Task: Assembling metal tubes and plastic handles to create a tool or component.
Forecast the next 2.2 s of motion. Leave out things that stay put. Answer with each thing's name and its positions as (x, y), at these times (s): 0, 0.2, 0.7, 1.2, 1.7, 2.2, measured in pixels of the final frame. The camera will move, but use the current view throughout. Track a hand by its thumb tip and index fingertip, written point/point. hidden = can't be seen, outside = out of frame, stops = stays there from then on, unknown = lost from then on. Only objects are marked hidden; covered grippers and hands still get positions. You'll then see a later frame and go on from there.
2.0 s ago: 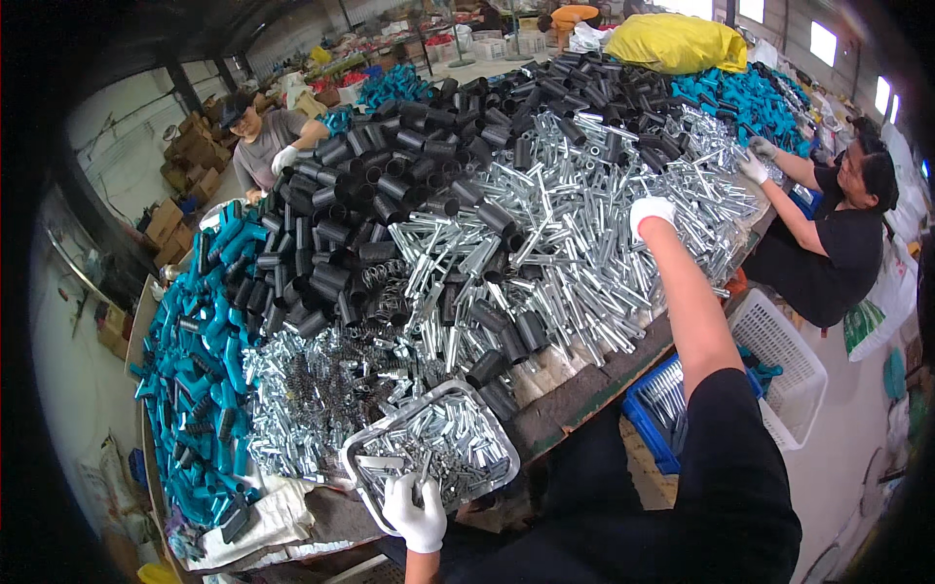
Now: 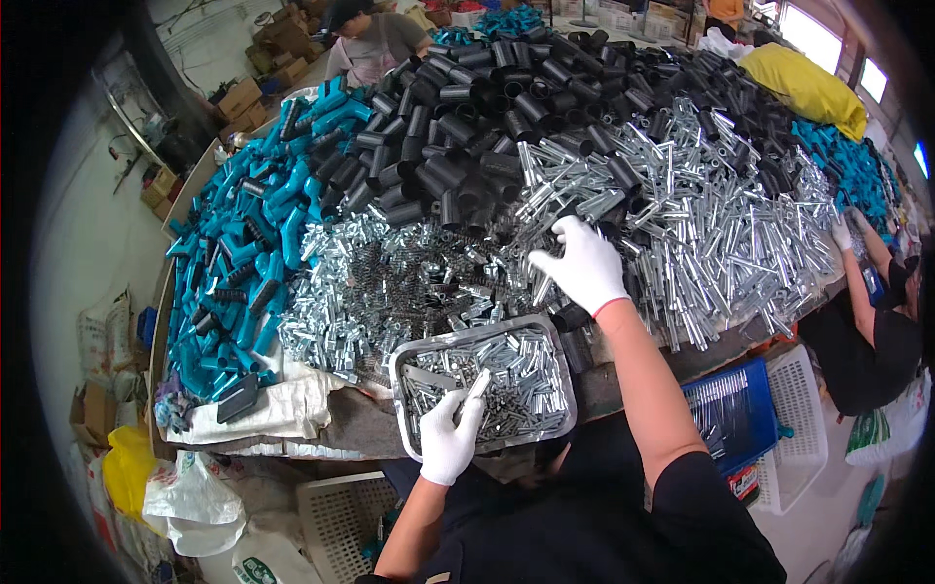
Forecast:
short silver metal piece: (479, 385) (489, 386) (479, 390) (462, 384) stops
small metal spring: hidden hidden (601, 241) (598, 227) (594, 211) (590, 194)
left hand: (479, 400)/(475, 398) (486, 402)/(480, 399) (478, 404)/(474, 399) (458, 399)/(463, 409) (455, 392)/(463, 406) (463, 392)/(468, 409)
right hand: (539, 254)/(560, 236) (544, 256)/(561, 242) (592, 239)/(607, 233) (613, 236)/(620, 233) (614, 235)/(626, 228) (580, 198)/(591, 195)

